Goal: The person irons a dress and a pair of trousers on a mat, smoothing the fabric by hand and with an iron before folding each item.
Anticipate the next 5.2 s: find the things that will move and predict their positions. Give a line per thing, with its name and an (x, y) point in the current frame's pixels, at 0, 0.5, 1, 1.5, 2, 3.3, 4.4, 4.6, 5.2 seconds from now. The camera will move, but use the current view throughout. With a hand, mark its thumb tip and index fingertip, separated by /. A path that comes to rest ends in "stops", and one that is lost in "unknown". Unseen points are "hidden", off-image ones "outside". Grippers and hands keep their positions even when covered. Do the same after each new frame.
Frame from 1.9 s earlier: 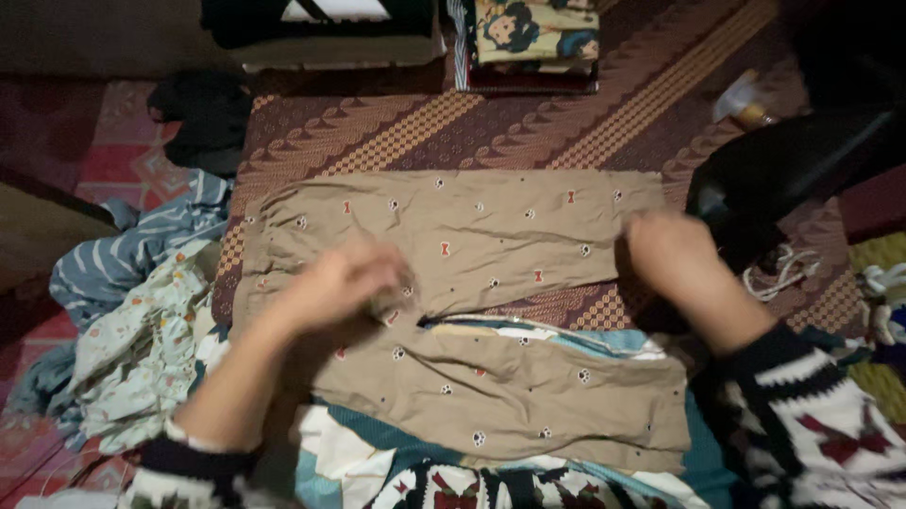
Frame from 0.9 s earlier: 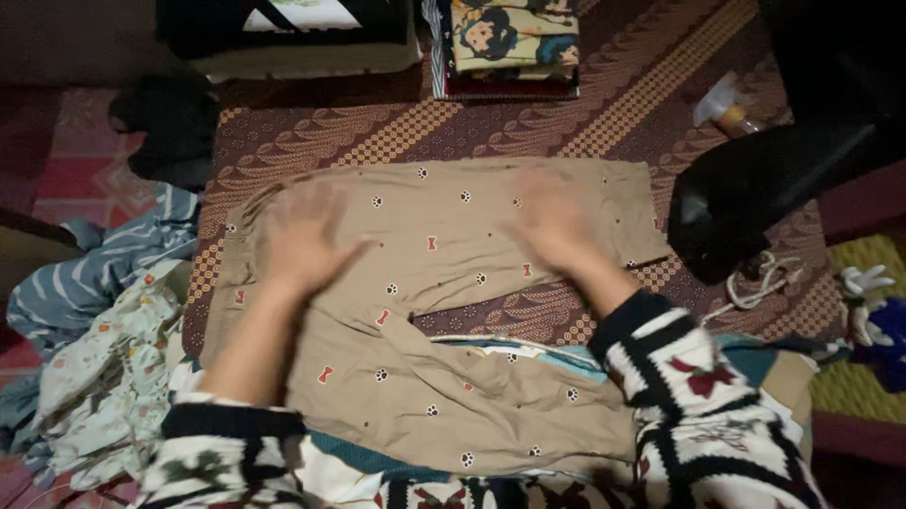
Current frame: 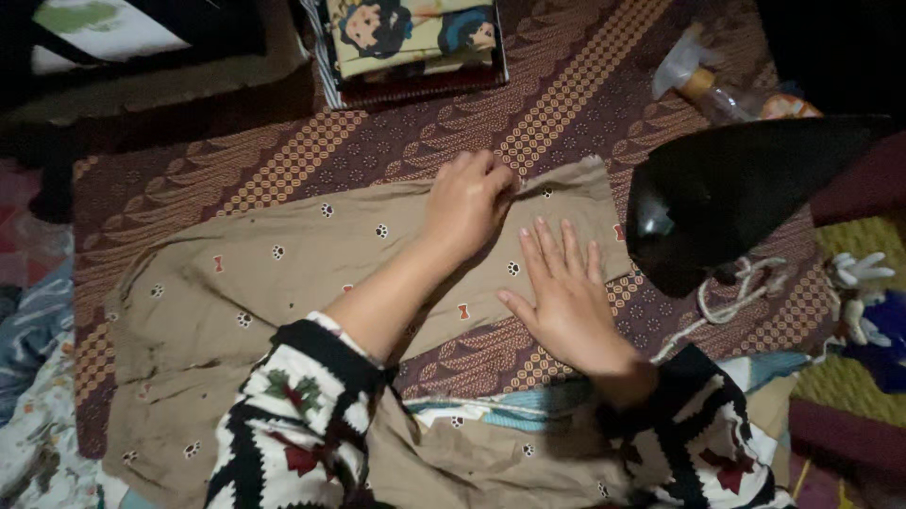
tan paw-print trousers: (340, 276) (342, 282) (341, 281) (390, 356) (373, 361) (351, 344) stops
black clothes iron: (736, 191) (736, 191) (736, 191) (736, 191) (736, 191) (736, 191) (587, 224) (621, 287) (600, 220)
left hand: (507, 196)/(507, 185) (522, 225)/(516, 216) (536, 199)/(531, 189) (426, 266)/(419, 218) (75, 351)/(78, 359) (272, 329)/(257, 302) (386, 284)/(369, 213) (290, 263)/(246, 201) (185, 244)/(163, 228)
right hand: (503, 294)/(527, 231) (555, 252)/(559, 214) (553, 255)/(561, 215) (524, 278)/(522, 229) (459, 272)/(473, 213) (674, 312)/(751, 330) (582, 191)/(586, 131) (616, 267)/(617, 206) (599, 181)/(606, 122)

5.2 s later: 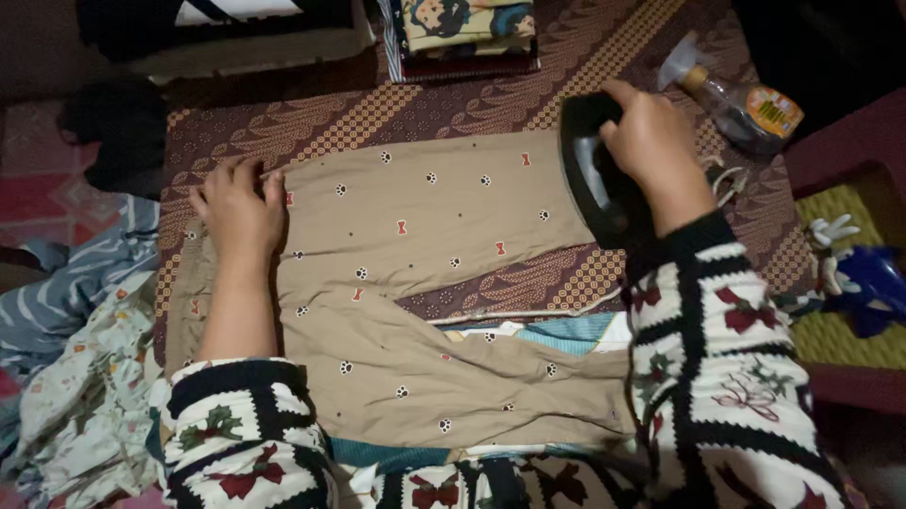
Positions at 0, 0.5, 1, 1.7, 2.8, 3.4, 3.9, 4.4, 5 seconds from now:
tan paw-print trousers: (396, 276) (396, 276) (396, 276) (403, 294) (392, 300) (392, 306) (403, 299) (399, 297) (405, 302)
black clothes iron: (606, 173) (638, 203) (473, 274) (547, 255) (487, 243) (374, 268) (441, 238) (320, 231) (280, 275)
left hand: (277, 175)/(259, 164) (283, 182)/(257, 168) (249, 258)/(230, 255) (402, 367)/(379, 366) (181, 258)/(155, 278) (178, 242)/(180, 263) (183, 238)/(169, 247) (188, 240)/(179, 246) (141, 239)/(142, 252)
right hand: (608, 127)/(612, 82) (647, 170)/(646, 129) (452, 271)/(407, 248) (543, 259)/(499, 230) (472, 239)/(435, 216) (347, 265)/(303, 247) (423, 233)/(387, 210) (292, 226)/(247, 208) (247, 275)/(192, 259)

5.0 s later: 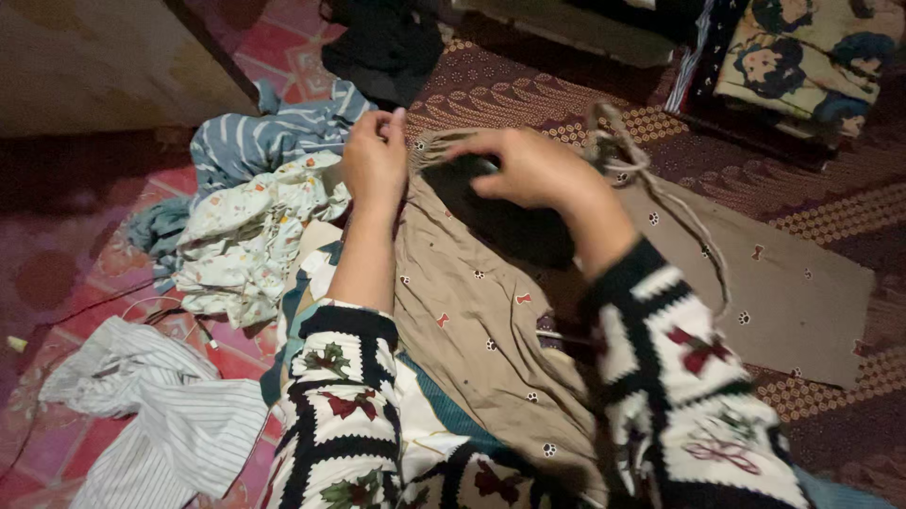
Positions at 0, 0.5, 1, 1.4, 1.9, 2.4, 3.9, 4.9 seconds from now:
tan paw-print trousers: (545, 290) (545, 297) (547, 289) (558, 301) (571, 294) (556, 308) (566, 287) (581, 290)
black clothes iron: (503, 209) (508, 221) (687, 248) (716, 251) (790, 264) (632, 205) (621, 170) (782, 286)
left hand: (405, 113)/(393, 124) (386, 105)/(382, 118) (435, 102)/(426, 104) (556, 148)/(545, 139) (545, 123)/(528, 115) (468, 128)/(453, 121) (463, 107)/(450, 110) (471, 97)/(452, 101)
right hand: (481, 194)/(449, 155) (484, 208)/(452, 173) (677, 221)/(655, 177) (705, 229)/(681, 186) (795, 238)/(775, 190) (609, 168)/(600, 132) (619, 113)/(633, 76) (802, 238)/(828, 192)

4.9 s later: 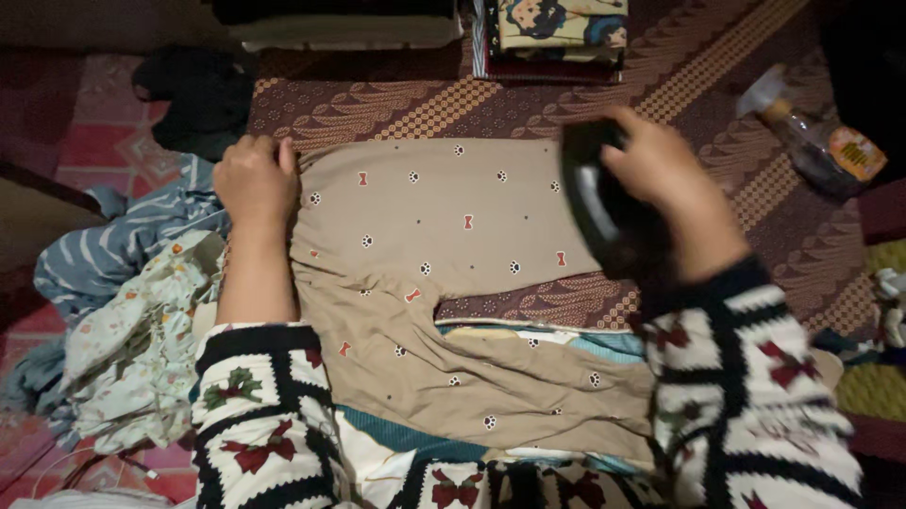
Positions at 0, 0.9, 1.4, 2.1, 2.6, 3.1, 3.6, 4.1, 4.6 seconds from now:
tan paw-print trousers: (450, 273) (484, 264) (484, 264) (484, 264) (399, 292) (370, 290) (394, 294) (386, 284) (403, 286)
black clothes iron: (612, 198) (692, 225) (703, 194) (680, 217) (371, 259) (396, 283) (306, 249) (268, 241) (498, 239)
left hand: (289, 140)/(272, 150) (548, 213)/(543, 183) (546, 209)/(547, 177) (454, 189)/(446, 170) (244, 209)/(227, 227) (242, 215)/(236, 218) (202, 225)/(204, 235) (202, 224)/(203, 234) (268, 170)/(254, 184)
right hand: (606, 154)/(607, 109) (676, 194)/(682, 153) (689, 155)/(699, 116) (645, 203)/(624, 166) (332, 242)/(318, 204) (403, 270)/(393, 231) (321, 244)/(288, 215) (284, 241)/(250, 212) (513, 230)/(496, 193)

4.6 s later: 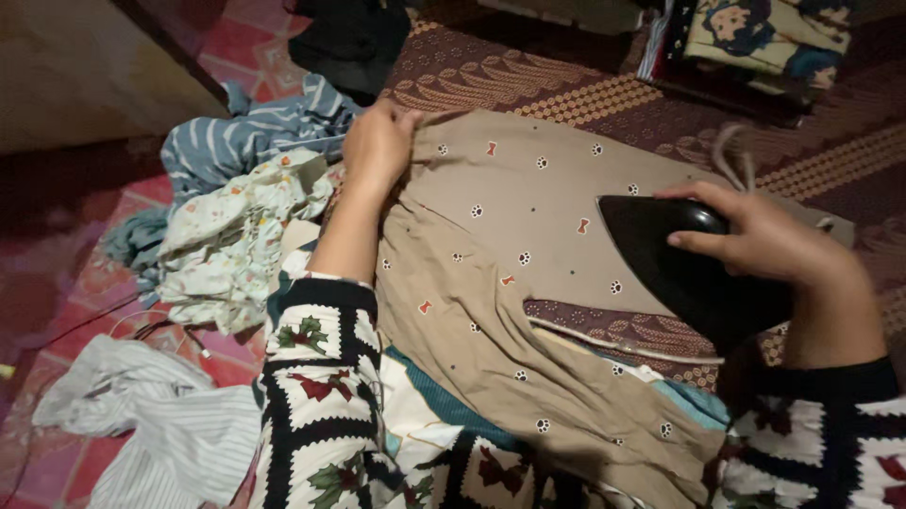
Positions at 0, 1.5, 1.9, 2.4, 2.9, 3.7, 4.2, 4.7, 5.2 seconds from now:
tan paw-print trousers: (545, 276) (551, 259) (564, 256) (593, 231) (589, 249) (618, 250) (724, 195) (865, 199) (670, 200)
black clothes iron: (687, 262) (882, 231) outside outside stops
left hand: (419, 112)/(398, 123) (393, 98)/(370, 114) (406, 124)/(371, 134) (353, 30)/(342, 38) (324, 79)/(305, 89) (528, 278)/(543, 270) (538, 117)/(531, 71) (482, 68)/(474, 67) (454, 194)/(464, 137)
right hand: (669, 247)/(656, 199) (870, 158)/outside outside (651, 369)/(659, 349) (757, 348)/(756, 329) (844, 282)/(848, 249) outside outside (817, 219)/(825, 180)

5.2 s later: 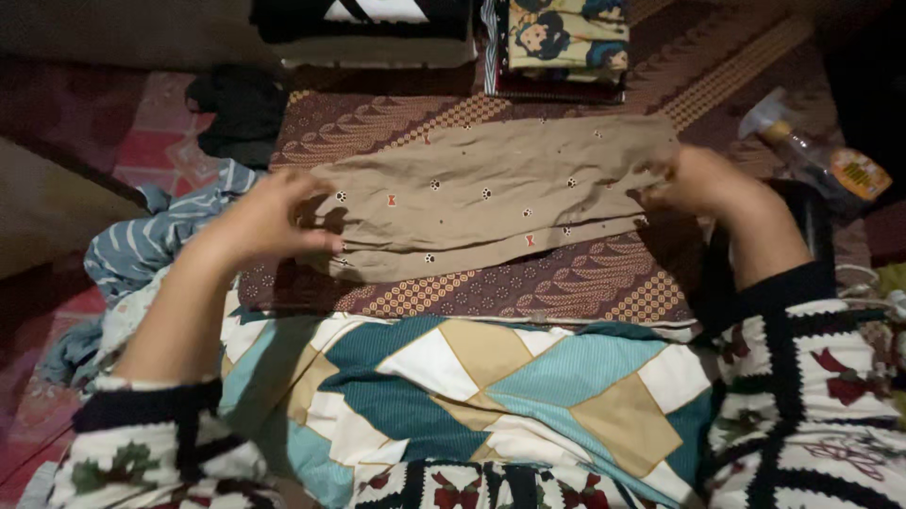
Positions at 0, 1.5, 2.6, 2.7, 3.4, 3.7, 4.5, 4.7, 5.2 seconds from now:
tan paw-print trousers: (481, 198) (477, 195) (507, 173) (499, 183) (454, 198) (454, 203) (458, 202) (477, 206) (456, 204)
left hand: (330, 236)/(328, 184) (315, 295)/(330, 272) (266, 240)/(262, 227) (225, 212)/(222, 207) (242, 224)/(251, 214) (255, 243)/(252, 232) (425, 212)/(422, 199) (477, 212)/(481, 195) (430, 135)/(430, 126)
right hand: (651, 189)/(649, 156) (682, 199)/(675, 188) (812, 118)/(816, 103) (832, 100)/(834, 85) (687, 253)/(683, 244) (673, 271)/(663, 257) (670, 168)/(688, 174) stops

